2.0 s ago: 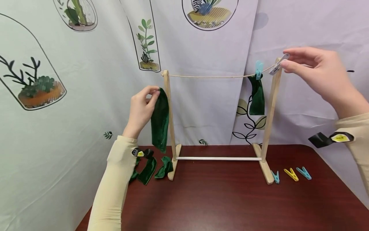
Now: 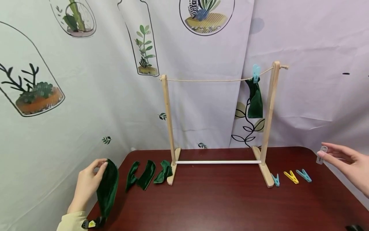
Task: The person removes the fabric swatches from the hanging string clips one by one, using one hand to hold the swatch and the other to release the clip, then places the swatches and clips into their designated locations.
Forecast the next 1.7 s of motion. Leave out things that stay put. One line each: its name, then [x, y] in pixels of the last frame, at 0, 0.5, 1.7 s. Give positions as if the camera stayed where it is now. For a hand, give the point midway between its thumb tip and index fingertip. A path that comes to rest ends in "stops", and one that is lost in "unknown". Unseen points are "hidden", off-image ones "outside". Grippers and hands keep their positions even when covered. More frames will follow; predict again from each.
long green velvet swatch: [108, 189] [112, 200] [120, 207]
gray clothespin: [321, 155] [321, 170] [319, 190]
left hand: [102, 163] [106, 177] [119, 189]
right hand: [323, 147] [322, 162] [319, 185]

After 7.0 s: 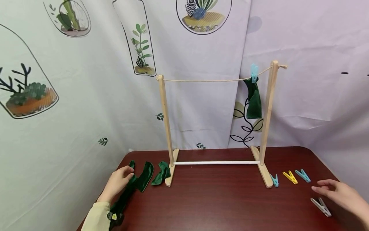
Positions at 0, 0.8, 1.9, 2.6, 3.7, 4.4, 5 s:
left hand: [129, 175] [155, 166] [190, 149] [201, 132] [214, 112] [233, 102] [243, 101]
right hand: [319, 189] [305, 172] [284, 157] [282, 130] [273, 68] [255, 62] [252, 62]

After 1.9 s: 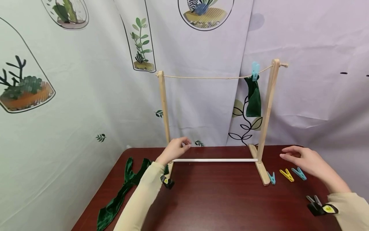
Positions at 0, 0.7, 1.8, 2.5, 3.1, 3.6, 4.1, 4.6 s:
short green velvet swatch: [254, 98] [254, 98] [254, 98] [254, 98] [254, 98] [252, 101] [252, 102] [247, 102]
left hand: [189, 147] [200, 129] [214, 110] [234, 100] [243, 99] [250, 92] [248, 94] [246, 92]
right hand: [282, 155] [281, 129] [275, 66] [257, 60] [254, 60] [255, 59] [254, 61] [250, 63]

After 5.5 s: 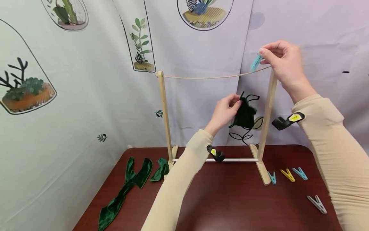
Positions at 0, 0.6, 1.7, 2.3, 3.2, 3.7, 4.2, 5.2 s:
short green velvet swatch: [244, 114] [236, 120] [204, 131] [172, 135] [142, 160] [141, 173] [139, 187] [141, 201]
light blue clothespin: [257, 62] [260, 66] [271, 93] [277, 108] [291, 139] [296, 161] [300, 180] [301, 202]
left hand: [241, 100] [236, 105] [203, 119] [168, 124] [139, 146] [137, 162] [136, 175] [138, 193]
right hand: [259, 49] [262, 53] [271, 82] [279, 99] [291, 130] [295, 152] [298, 172] [294, 193]

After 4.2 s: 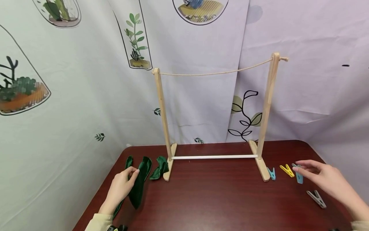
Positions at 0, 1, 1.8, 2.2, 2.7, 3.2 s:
short green velvet swatch: [138, 186] [141, 200] [145, 201] stops
light blue clothespin: [299, 176] [299, 197] [298, 201] stops
left hand: [135, 174] [138, 191] [141, 198] [144, 199] [141, 200] [138, 191]
right hand: [296, 167] [292, 188] unknown

